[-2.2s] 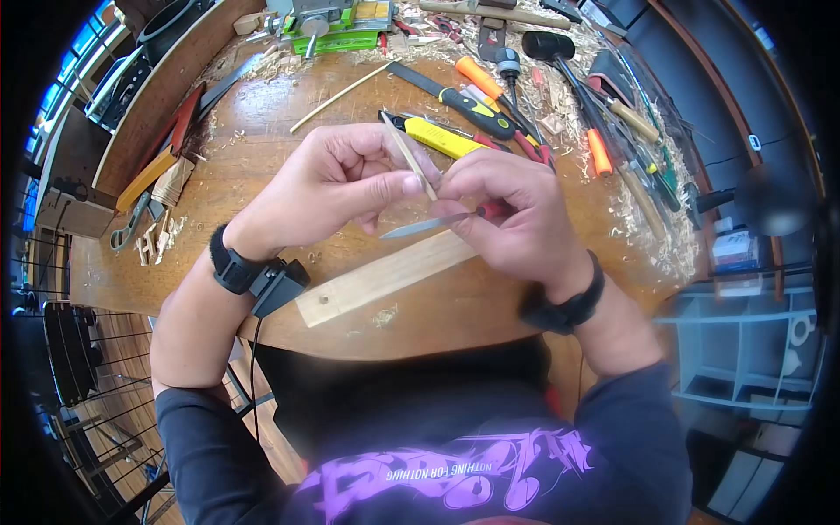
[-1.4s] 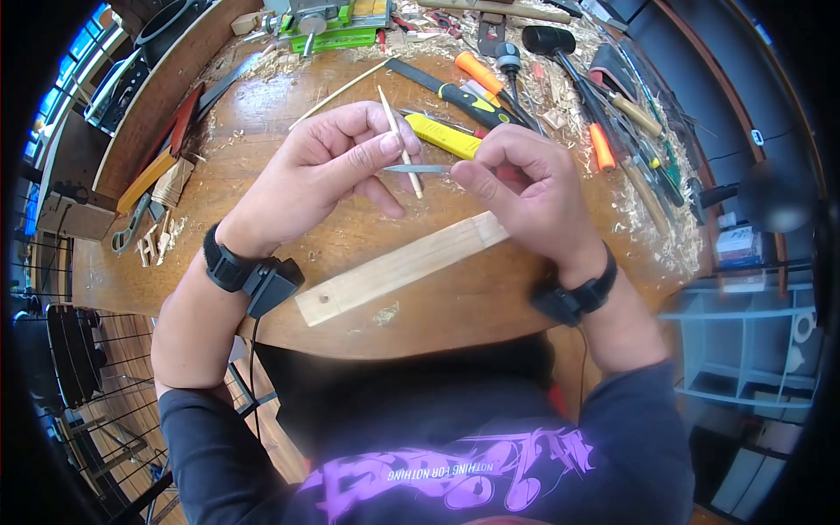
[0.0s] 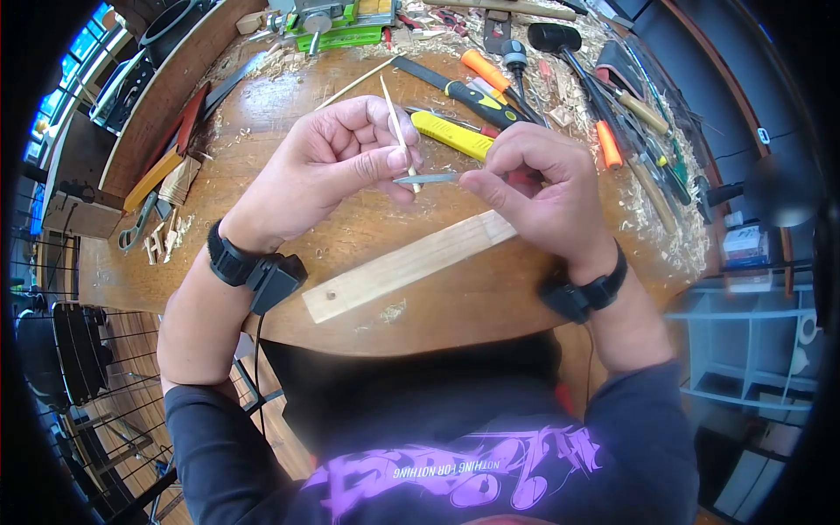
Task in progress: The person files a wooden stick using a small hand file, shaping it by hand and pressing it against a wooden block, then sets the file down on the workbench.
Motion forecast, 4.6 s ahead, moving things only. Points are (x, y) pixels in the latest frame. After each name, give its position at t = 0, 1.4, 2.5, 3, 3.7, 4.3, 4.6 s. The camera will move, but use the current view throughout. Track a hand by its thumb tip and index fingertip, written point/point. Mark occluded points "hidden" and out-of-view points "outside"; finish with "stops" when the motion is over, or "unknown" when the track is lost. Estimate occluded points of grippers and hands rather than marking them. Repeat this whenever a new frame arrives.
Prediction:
thin pointed wooden stick: (399, 133) (413, 161) (409, 157) (407, 154) (407, 132) (408, 120) (433, 118)
small red-handled hand file: (449, 177) (436, 205) (439, 192) (441, 190) (445, 171) (451, 158) (453, 149)
left hand: (402, 154)/(408, 142) (419, 189)/(419, 181) (413, 181)/(416, 182) (410, 177)/(413, 179) (398, 156)/(425, 137) (408, 159)/(436, 136) (408, 155)/(433, 133)
right hand: (466, 182)/(496, 181) (455, 205)/(484, 197) (456, 196)/(483, 190) (460, 197)/(491, 192) (465, 178)/(495, 178) (467, 168)/(496, 170) (469, 160)/(492, 163)

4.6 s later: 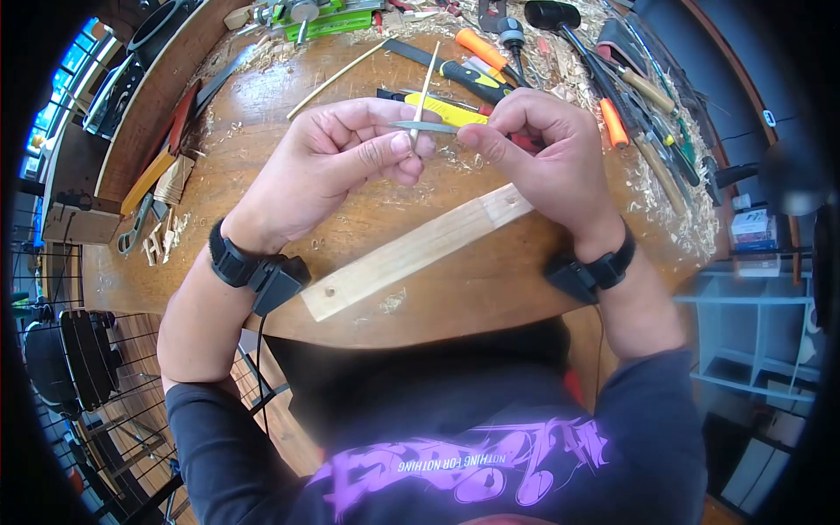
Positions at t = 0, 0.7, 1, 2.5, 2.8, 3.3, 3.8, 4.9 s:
thin pointed wooden stick: (424, 97) (428, 102) (428, 102) (414, 94) (411, 93) (408, 92) (415, 91) (408, 88)
small red-handled hand file: (448, 129) (423, 136) (422, 136) (425, 131) (423, 132) (423, 132) (425, 128) (436, 131)
left hand: (399, 137)/(425, 113) (411, 151)/(424, 139) (416, 155)/(422, 148) (413, 151)/(421, 140) (406, 142)/(416, 127) (408, 145)/(420, 128) (409, 148)/(420, 129) (401, 136)/(417, 117)
right hand: (465, 139)/(490, 142) (453, 144)/(480, 144) stops

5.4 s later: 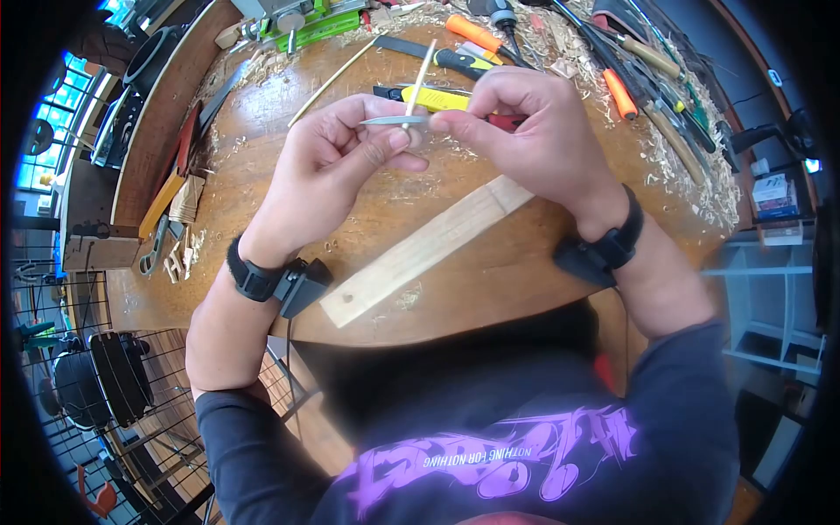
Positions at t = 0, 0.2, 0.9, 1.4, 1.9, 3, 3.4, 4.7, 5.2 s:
thin pointed wooden stick: (419, 84) (403, 84) (396, 83) (408, 84) (387, 80) (386, 91) (383, 85) (393, 80) (404, 89)
left hand: (401, 132)/(418, 109) (403, 135)/(424, 115) (389, 131)/(410, 103) (394, 133)/(411, 103) (389, 124)/(416, 109) (404, 142)/(420, 113) (407, 145)/(422, 115) (392, 130)/(413, 127) (399, 133)/(419, 134)

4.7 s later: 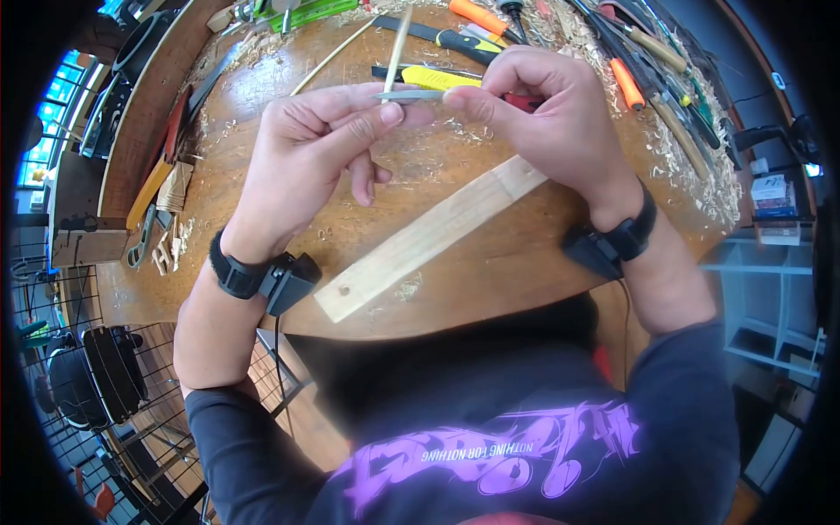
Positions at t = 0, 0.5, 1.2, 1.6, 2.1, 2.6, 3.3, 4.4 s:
thin pointed wooden stick: (396, 55) (408, 65) (420, 54) (390, 60) (378, 57) (389, 63) (384, 57) (385, 55)
left hand: (394, 108)/(417, 106) (402, 112)/(422, 114) (401, 110)/(421, 102) (401, 111)/(420, 107) (391, 109)/(411, 107) (396, 117)/(387, 126) (396, 107)/(390, 120) (398, 105)/(413, 94)

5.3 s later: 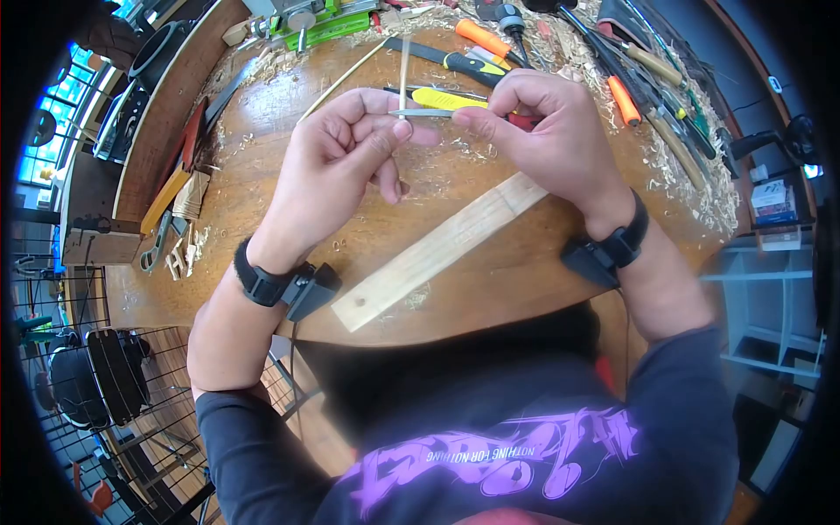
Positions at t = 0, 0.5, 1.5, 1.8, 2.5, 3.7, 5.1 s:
thin pointed wooden stick: (403, 79) (409, 74) (409, 76) (417, 78) (401, 78) (408, 85) (422, 82)
left hand: (401, 124)/(413, 109) (400, 124)/(420, 108) (402, 122)/(431, 103) (404, 127)/(435, 106) (408, 129)/(434, 107) (411, 132)/(440, 109) (404, 122)/(447, 101)

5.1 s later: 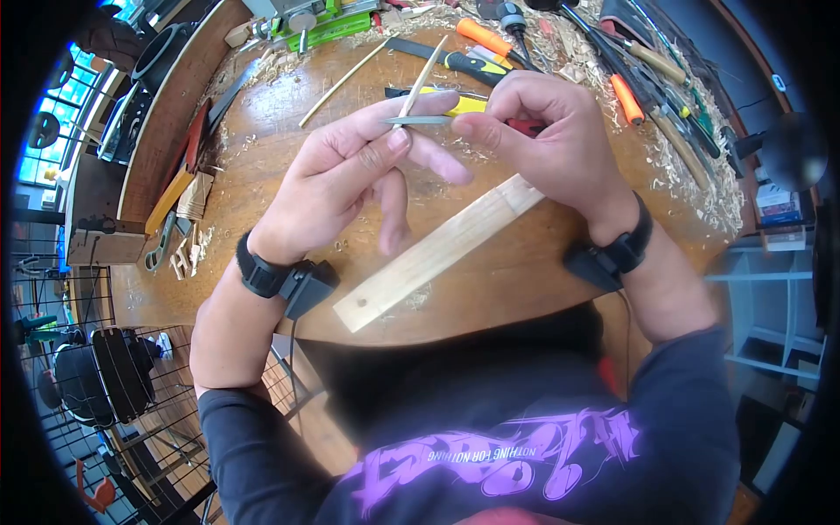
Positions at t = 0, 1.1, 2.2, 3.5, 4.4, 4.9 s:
thin pointed wooden stick: (420, 83) (444, 120) (415, 61) (401, 83) (401, 86) (390, 93)
small red-handled hand file: (444, 119) (458, 120) (447, 97) (438, 118) (425, 124) (424, 130)
left hand: (402, 124)/(446, 101) (453, 164)/(477, 144) (404, 116)/(417, 93) (406, 134)/(417, 114) (409, 132)/(430, 116) (409, 139)/(432, 113)
right hand: (461, 127)/(486, 128) (449, 144)/(443, 136) (460, 116)/(473, 116) (465, 126)/(471, 123) (458, 132)/(466, 131) (454, 135)/(463, 132)

